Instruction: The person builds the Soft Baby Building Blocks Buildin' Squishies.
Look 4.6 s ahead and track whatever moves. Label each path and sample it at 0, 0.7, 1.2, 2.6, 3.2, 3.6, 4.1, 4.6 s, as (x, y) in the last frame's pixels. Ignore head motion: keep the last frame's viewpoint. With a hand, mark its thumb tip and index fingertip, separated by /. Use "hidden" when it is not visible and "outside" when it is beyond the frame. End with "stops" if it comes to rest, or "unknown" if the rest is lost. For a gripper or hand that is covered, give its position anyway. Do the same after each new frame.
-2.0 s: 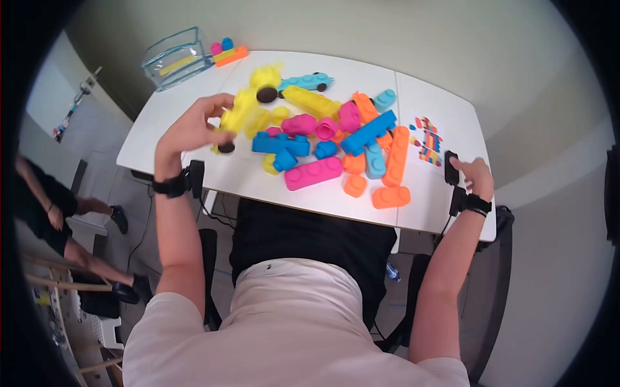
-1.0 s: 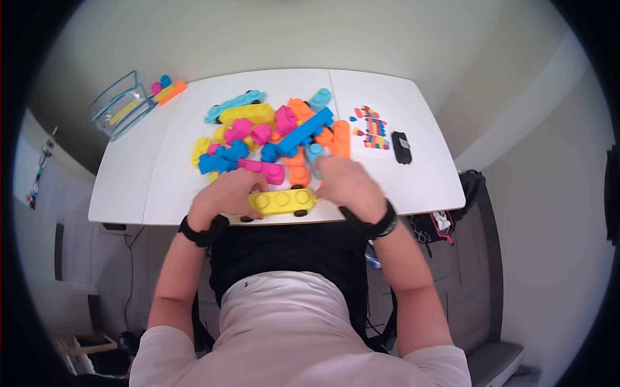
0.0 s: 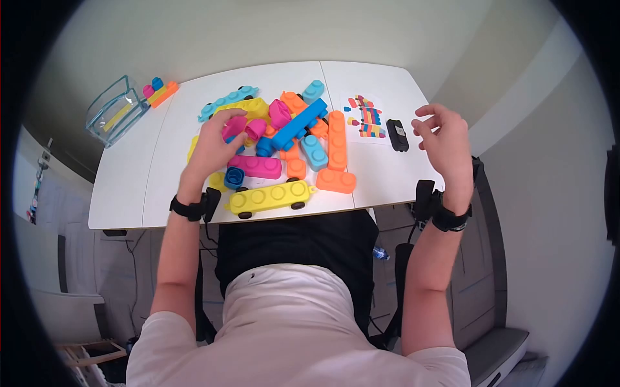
small pink block: (256, 129) (248, 136) (229, 181) (244, 197) (238, 199) (238, 198) (243, 193) hidden
pink three-stud block: (256, 166) (256, 166) (256, 166) (253, 168) (253, 161) (275, 179) (275, 189) (267, 192)
left hand: (242, 131)/(244, 110) (251, 145)/(249, 118) (232, 196)/(226, 167) (242, 210)/(238, 182) (238, 207)/(233, 182) (248, 192)/(240, 158) (252, 200)/(259, 175) (245, 200)/(251, 180)
right hand: (416, 121)/(418, 114) (408, 125)/(423, 111) (388, 135)/(397, 116) (274, 168)/(268, 161) (272, 157)/(269, 151) (306, 166)/(299, 160) (299, 184)/(292, 174) (295, 184)/(288, 176)

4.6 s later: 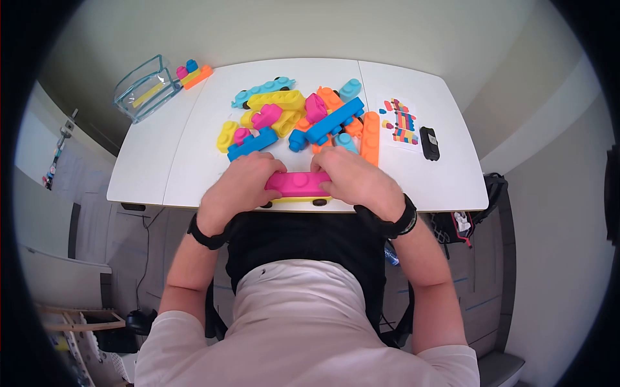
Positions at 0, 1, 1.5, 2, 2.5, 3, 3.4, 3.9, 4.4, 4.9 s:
small yellow block: hidden hidden hidden (246, 169) (247, 169) (246, 167) (259, 167) (272, 175) (274, 176) (275, 179)
left hand: (274, 190)/(282, 170) (273, 191)/(280, 172) (270, 186)/(274, 163) (235, 158)/(237, 146) (239, 168)/(240, 155) (235, 167)/(235, 156) (249, 168)/(250, 152) (262, 176)/(262, 160) (266, 178)/(266, 162) (267, 181)/(267, 166)
right hand: (327, 180)/(320, 171) (325, 179)/(318, 169) (326, 175)/(324, 172) (335, 177)/(325, 170) (338, 176)/(329, 171) (332, 176)/(323, 170) (326, 180)/(318, 169) (354, 149)/(362, 137) (346, 150)/(355, 141) (352, 151)/(358, 140)

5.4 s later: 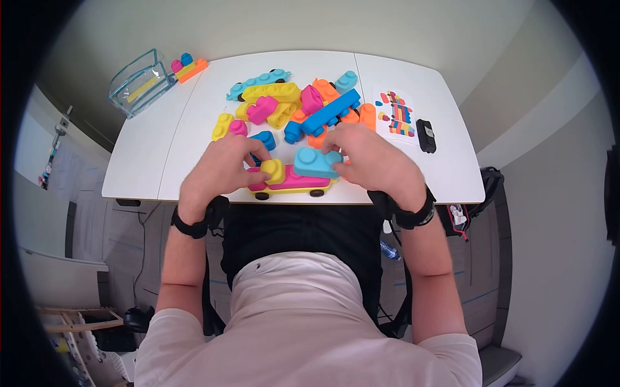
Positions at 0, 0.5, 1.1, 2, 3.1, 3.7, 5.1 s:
light blue two-stud block: (317, 163) (307, 168) (301, 170) (296, 170) stops
orange two-stud block: hidden hidden hidden (339, 158) (209, 125) (204, 138) (204, 111)
small orange block: (318, 139) (318, 139) (318, 139) (318, 139) (318, 139) (318, 139) (306, 155)
long blue block: (330, 112) (330, 112) (330, 112) (330, 112) (330, 112) (332, 110) (356, 113)
left hand: (263, 174)/(263, 158) (266, 177)/(266, 159) (282, 169)/(283, 156) (284, 173)/(287, 145) (203, 133)/(203, 121) (214, 127)/(210, 112) (264, 161)/(275, 140)
right hand: (339, 160)/(327, 145) (328, 165)/(317, 152) (319, 168)/(310, 154) (343, 155)/(336, 136) (319, 158)/(330, 134) (333, 141)/(332, 106) (318, 161)/(296, 128)

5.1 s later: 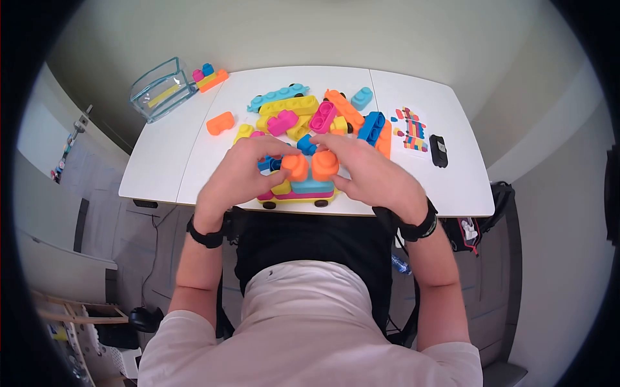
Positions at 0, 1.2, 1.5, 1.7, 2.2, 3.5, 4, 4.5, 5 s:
yellow wheeled base: (295, 200) (295, 200) (295, 200) (295, 200) (275, 186) (215, 198) (205, 193) (214, 191) (214, 191)
pink three-stud block: (304, 195) (304, 195) (304, 195) (304, 195) (282, 181) (223, 193) (211, 188) (219, 187) (219, 187)
small yellow block: (281, 187) (281, 187) (281, 187) (281, 187) (246, 165) hidden hidden hidden (189, 176)
light blue two-stud block: (312, 187) (312, 187) (312, 187) (312, 187) (287, 168) (223, 183) (211, 178) (226, 178) (226, 178)
small orange block: (294, 167) (305, 168) (305, 168) (305, 168) (258, 155) (199, 172) (193, 168) (204, 165) (204, 165)
small orange block: (325, 165) (328, 170) (327, 169) (327, 169) (281, 152) (215, 172) (206, 167) (228, 165) (228, 165)
light blue wheeled base: (278, 96) (282, 92) (315, 72) (331, 114) (353, 152) (282, 198) (269, 187) (282, 185) (293, 188)
long orange block: (385, 141) (385, 141) (385, 141) (385, 141) (385, 141) (385, 141) (385, 141) (381, 165) (393, 126)
left hand: (284, 170)/(295, 150) (259, 110)/(265, 89) (280, 87)/(294, 60) (306, 139)/(334, 92) (268, 177)/(269, 140) (200, 187)/(209, 162) (193, 184)/(199, 160) (217, 154)/(218, 122) (286, 198)/(292, 175)
right hand: (335, 172)/(315, 140) (337, 180)/(326, 155) (343, 143)/(348, 77) (346, 139)/(341, 89) (372, 153)/(354, 137) (290, 211)/(281, 186) (288, 199)/(285, 178) (372, 141)/(384, 136) (389, 143)/(392, 136)

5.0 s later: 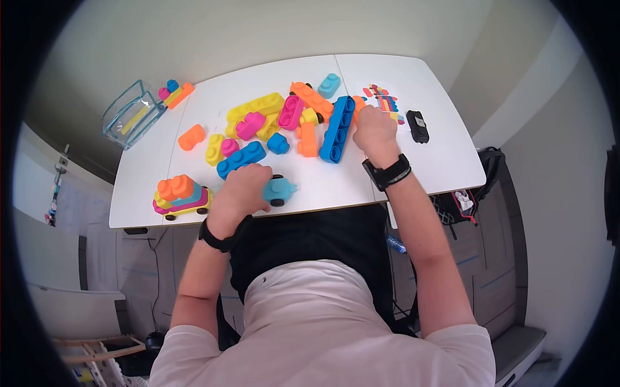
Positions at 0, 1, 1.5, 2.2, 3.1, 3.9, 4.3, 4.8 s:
long orange block: (358, 109) (250, 190) (262, 192) (274, 182) (246, 191) stops
small blue block: (278, 143) (278, 143) (278, 143) (279, 151) (198, 168) (204, 184) (220, 180) (226, 176)
yellow three-stud block: (256, 106) (256, 106) (256, 106) (256, 106) (256, 106) (251, 106) (273, 104) (305, 124)
left hand: (265, 201)/(266, 177) (235, 188)/(241, 153) (278, 155)/(283, 135) (274, 159)/(279, 134) (200, 181)/(191, 156) (208, 198)/(199, 176) (218, 197)/(216, 172) (225, 190)/(220, 166)
right hand: (361, 127)/(364, 119) (283, 192)/(262, 173) (293, 188)/(274, 174) (294, 181)/(295, 155) (273, 145)/(268, 120) (276, 123)/(265, 118) (273, 82)/(269, 79) (296, 100)/(293, 94)

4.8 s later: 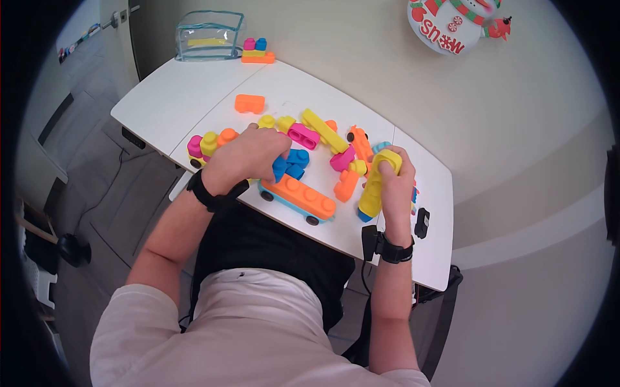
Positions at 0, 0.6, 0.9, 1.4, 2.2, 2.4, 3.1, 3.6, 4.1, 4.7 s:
yellow three-stud block: (379, 182) (305, 185) (308, 189) (327, 195) (362, 211) stops
pink two-stud block: (303, 135) (303, 135) (303, 135) (303, 135) (303, 135) (302, 136) (310, 151) (290, 172) (297, 168) (305, 175)
pink two-stud block: (342, 159) (342, 159) (342, 159) (342, 159) (343, 160) (341, 159) (374, 176) (312, 182) (308, 186) (318, 188)
long yellow four-stud block: (325, 131) (325, 131) (325, 131) (325, 131) (330, 136) (322, 134) (340, 141) stops
left hand: (267, 179)/(279, 156) (270, 179)/(281, 157) (270, 178)/(285, 161) (276, 183)/(284, 164) (319, 132)/(318, 115) (299, 135)/(306, 123) (300, 168)/(324, 136) (282, 186)/(302, 159) (287, 177)/(311, 152) (302, 187)/(317, 161)
right hand: (381, 159)/(380, 152) (310, 193)/(307, 163) (302, 199)/(301, 161) (296, 205)/(312, 158) (333, 174)/(344, 163) (338, 172)/(350, 163) (382, 161)/(393, 152) (304, 193)/(320, 177) (310, 197)/(327, 174) (324, 201)/(336, 181)

